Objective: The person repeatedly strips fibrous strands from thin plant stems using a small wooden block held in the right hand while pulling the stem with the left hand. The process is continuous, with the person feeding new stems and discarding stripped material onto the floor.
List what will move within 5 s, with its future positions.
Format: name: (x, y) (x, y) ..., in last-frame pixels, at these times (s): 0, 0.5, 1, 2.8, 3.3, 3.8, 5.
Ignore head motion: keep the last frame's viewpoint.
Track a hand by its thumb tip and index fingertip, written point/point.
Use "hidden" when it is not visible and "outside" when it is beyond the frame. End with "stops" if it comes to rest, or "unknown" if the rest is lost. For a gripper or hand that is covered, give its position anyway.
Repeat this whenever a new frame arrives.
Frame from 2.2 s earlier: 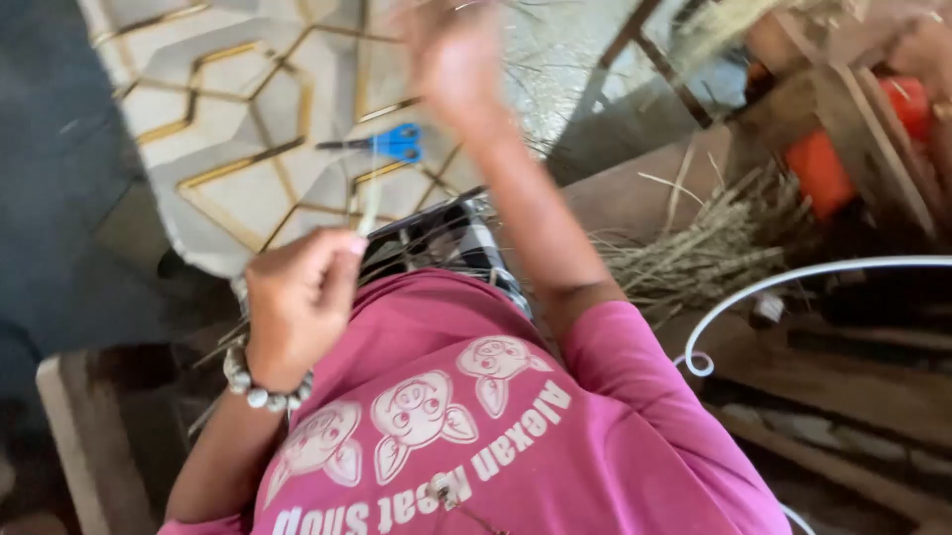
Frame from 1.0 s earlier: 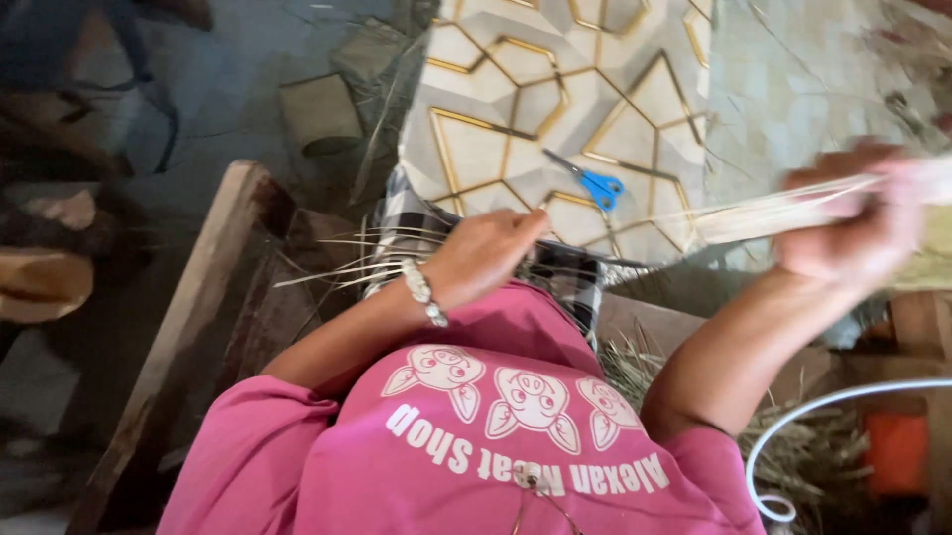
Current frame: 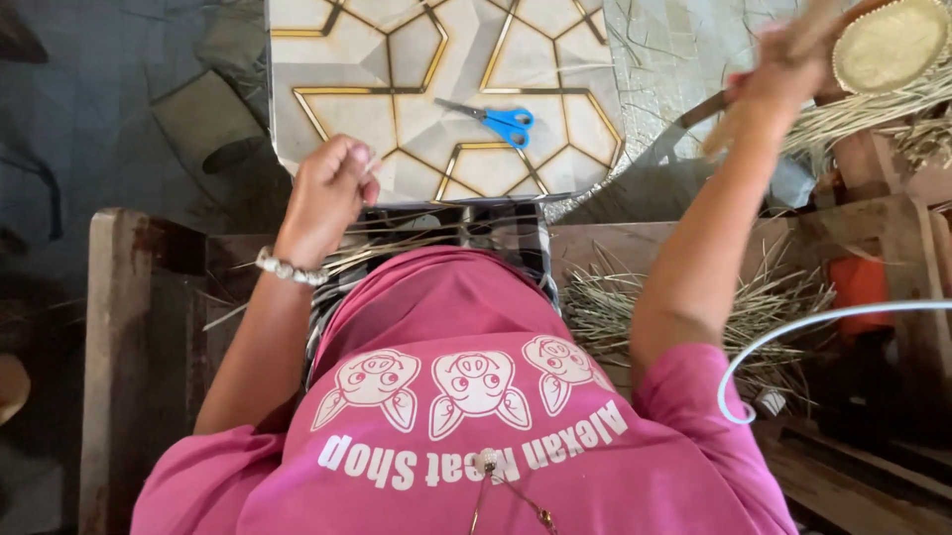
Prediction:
flat wooden block: (781, 62) (531, 166) (571, 138) hidden (449, 187) hidden (435, 136)
thin pale plant strips: (375, 163) (461, 133) (495, 158) (396, 120) (537, 111) (428, 99) (416, 171)
left hand: (362, 151)/(368, 173) (442, 175)/(443, 170) (463, 191)/(471, 199) (369, 192)/(382, 202) (394, 188)/(405, 201) (380, 189)/(391, 206) (409, 183)/(414, 175)
right hand: (776, 38)/(772, 29) (496, 162)/(493, 170) (543, 124)/(535, 130) unknown

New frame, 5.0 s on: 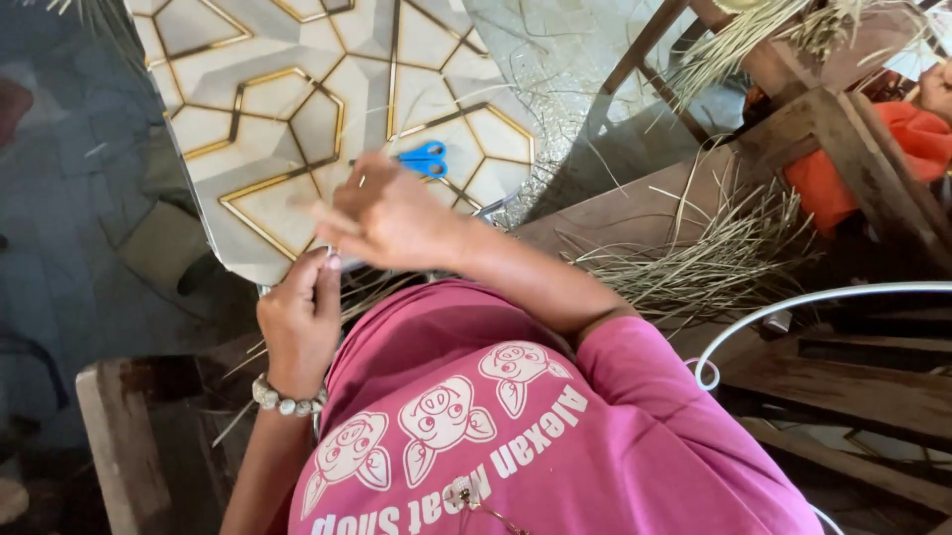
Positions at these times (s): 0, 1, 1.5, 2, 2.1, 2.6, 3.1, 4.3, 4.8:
flat wooden block: (330, 217) (348, 267) (357, 293) (354, 207) (371, 158) (349, 199) (328, 238) (315, 249) (349, 150)
thin pale plant strips: (330, 250) (195, 226) (294, 255) (313, 249) (319, 232) (346, 217) (325, 274) hidden (351, 274)
left hand: (333, 261)/(334, 252) (188, 347)/(199, 339) (307, 270)/(310, 283) (317, 272)/(329, 273) (318, 275)/(326, 278) (296, 308)/(308, 315) (329, 284)/(336, 292) (345, 285)/(342, 285) (338, 314)/(349, 318)

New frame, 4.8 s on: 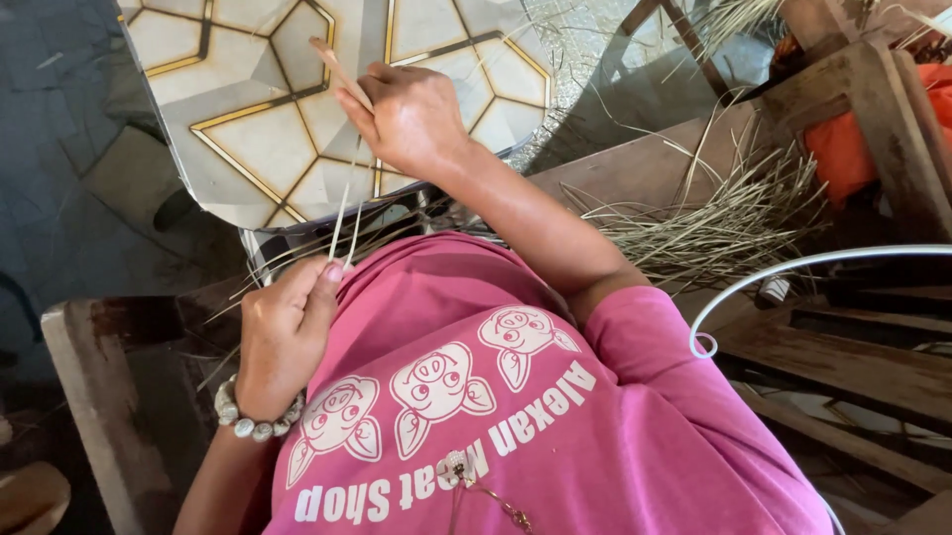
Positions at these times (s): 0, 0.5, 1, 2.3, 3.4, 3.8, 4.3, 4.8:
flat wooden block: (345, 79) (379, 31) hidden hidden hidden (259, 174) (281, 80) hidden
thin pale plant strips: (347, 226) (345, 215) (320, 162) (343, 137) (265, 159) (397, 90) (294, 213) (207, 290)
left hand: (332, 271)/(345, 274) (311, 311)/(328, 305) (256, 242)/(253, 221) (184, 313)/(219, 280) (220, 244)/(229, 243) (294, 222)/(295, 234) (269, 287)/(286, 301) (188, 353)/(192, 345)
right hand: (336, 95)/(367, 105) (371, 18)/(403, 53) unknown

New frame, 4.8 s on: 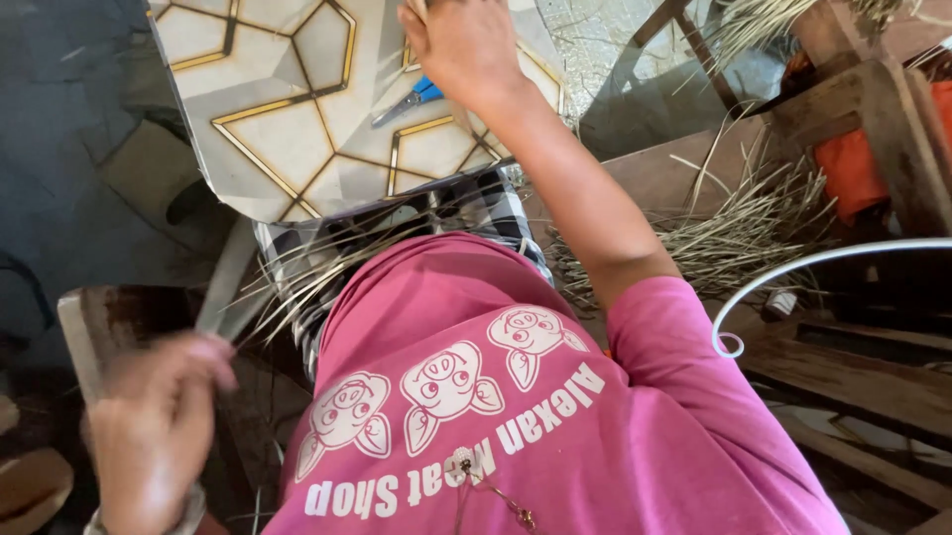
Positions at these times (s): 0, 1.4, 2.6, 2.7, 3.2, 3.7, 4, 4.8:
flat wooden block: hidden (419, 135) (340, 229) (346, 238) (423, 190) (514, 133) (441, 163) (583, 48)
thin pale plant strips: (231, 282) (373, 211) (314, 148) (315, 154) (373, 221) (401, 215) (274, 222) (433, 241)
left hand: (210, 344)/(213, 336) (340, 238)/(341, 236) (297, 223)/(321, 229) (304, 228)/(326, 237) (366, 237)/(374, 229) (364, 226)/(368, 213) (410, 219)/(408, 215) (304, 355)/(336, 342)

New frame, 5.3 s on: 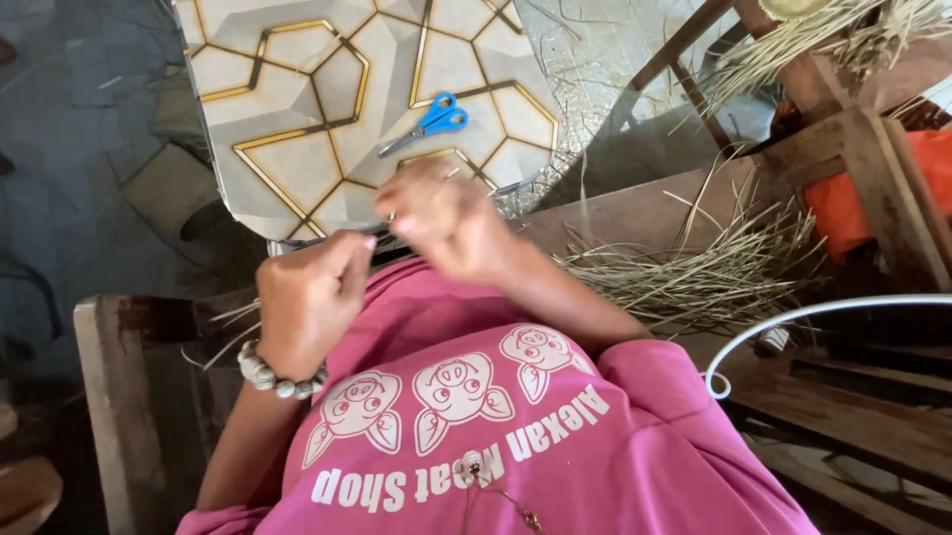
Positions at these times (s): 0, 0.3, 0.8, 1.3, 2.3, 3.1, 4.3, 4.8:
flat wooden block: (421, 201) (382, 244) (438, 153) (657, 104) (462, 114) (394, 173) (450, 250) (656, 48)
thin pale plant strips: (379, 233) (290, 259) (405, 236) (238, 165) hidden (344, 216) (335, 177) (365, 251)
left hand: (355, 241)/(359, 266) (367, 252)/(358, 279) (389, 266)/(395, 272) (214, 256)/(227, 243) (285, 195)/(286, 186) (358, 210)/(363, 209) (370, 240)/(377, 230) (336, 280)/(340, 269)
right hand: (405, 218)/(396, 201) (372, 247)/(375, 235) (414, 171)/(431, 137) (633, 97)/(606, 119) (456, 69)/(406, 122) (379, 184)/(372, 169) (402, 224)/(393, 203) (680, 24)/(660, 32)

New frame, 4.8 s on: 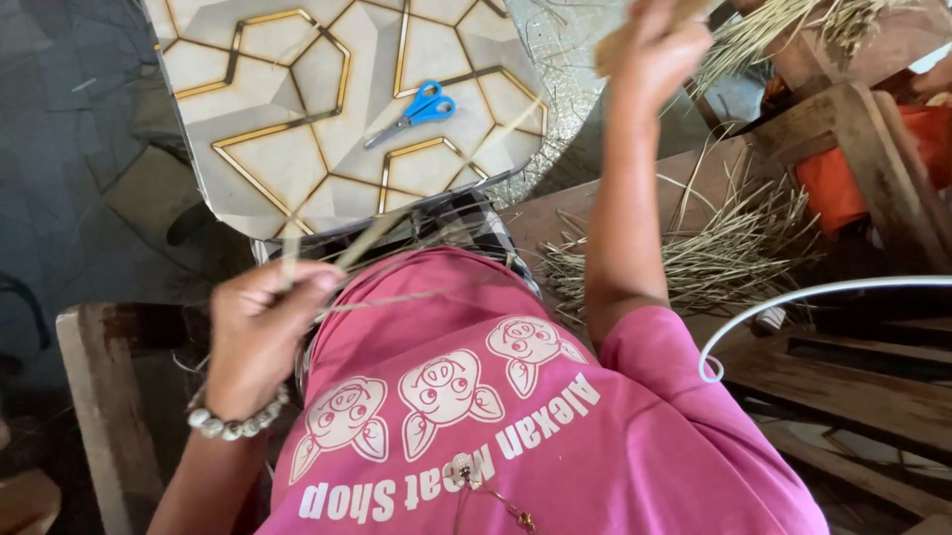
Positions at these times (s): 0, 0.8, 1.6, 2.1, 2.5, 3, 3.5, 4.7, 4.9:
flat wooden block: (647, 22) (569, 11) (456, 119) (414, 260) (417, 222) (586, 13) (403, 150) (558, 68) (577, 84)
thin pale plant strips: (357, 245) (391, 214) (387, 229) (401, 238) (412, 245) (438, 138) (377, 197) (280, 275) (215, 289)
left hand: (328, 276)/(332, 264) (344, 266)/(349, 258) (347, 203)/(352, 186) (391, 247)/(395, 238) (412, 273)/(416, 273) (319, 235)/(340, 230) (369, 208)/(375, 209) (203, 357)/(223, 339) (171, 331)/(178, 314)
right hand: outside/(650, 6) (542, 19)/(550, 40) (402, 157)/(407, 158) (450, 250)/(446, 257) (443, 227)/(452, 222) (583, 43)/(604, 62) (381, 172)/(366, 141) (577, 23)/(552, 43) (596, 5)/(564, 61)

